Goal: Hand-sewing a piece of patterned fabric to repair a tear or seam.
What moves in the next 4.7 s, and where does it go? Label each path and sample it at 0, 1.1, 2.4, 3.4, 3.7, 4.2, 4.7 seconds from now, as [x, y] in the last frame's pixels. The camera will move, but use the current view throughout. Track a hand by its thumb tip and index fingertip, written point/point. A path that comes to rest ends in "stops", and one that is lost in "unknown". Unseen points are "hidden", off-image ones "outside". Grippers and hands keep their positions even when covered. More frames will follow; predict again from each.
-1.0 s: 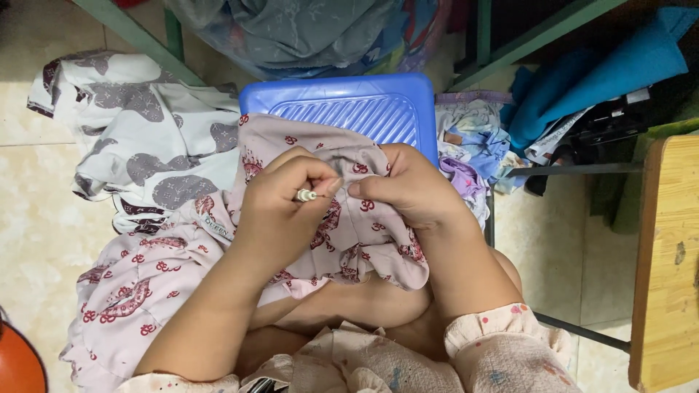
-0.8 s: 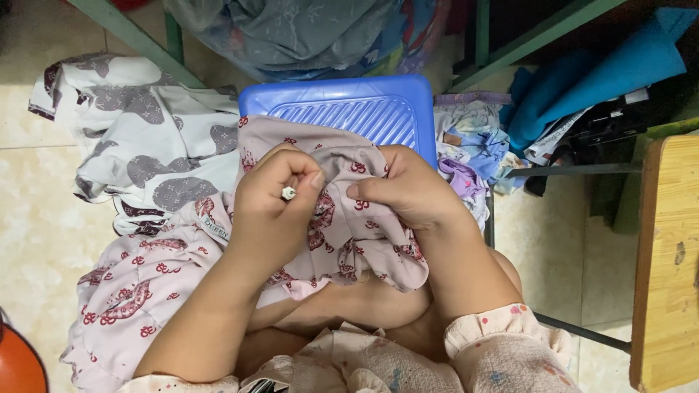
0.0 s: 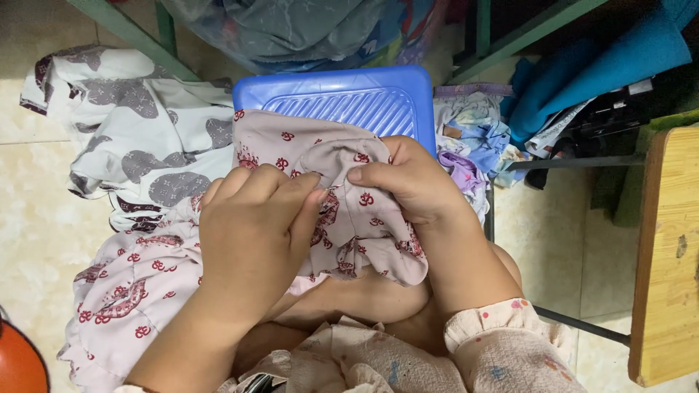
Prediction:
left hand: [319, 193]/[319, 177] [318, 189]/[320, 178] [322, 190]/[320, 178] [323, 188]/[331, 183] [325, 183]/[340, 183] [319, 183]/[328, 183] [318, 183]/[330, 186]
right hand: [360, 174]/[359, 176] [360, 177]/[356, 174] [360, 174]/[359, 174] [358, 175]/[352, 172] [355, 188]/[355, 176] stops

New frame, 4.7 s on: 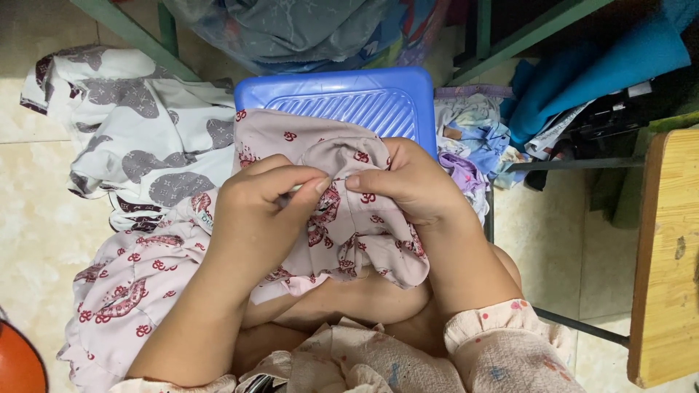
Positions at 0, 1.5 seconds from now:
white-handled seam ripper: [297, 190] [302, 167]
left hand: [320, 182]/[331, 185] [327, 171]/[321, 156]

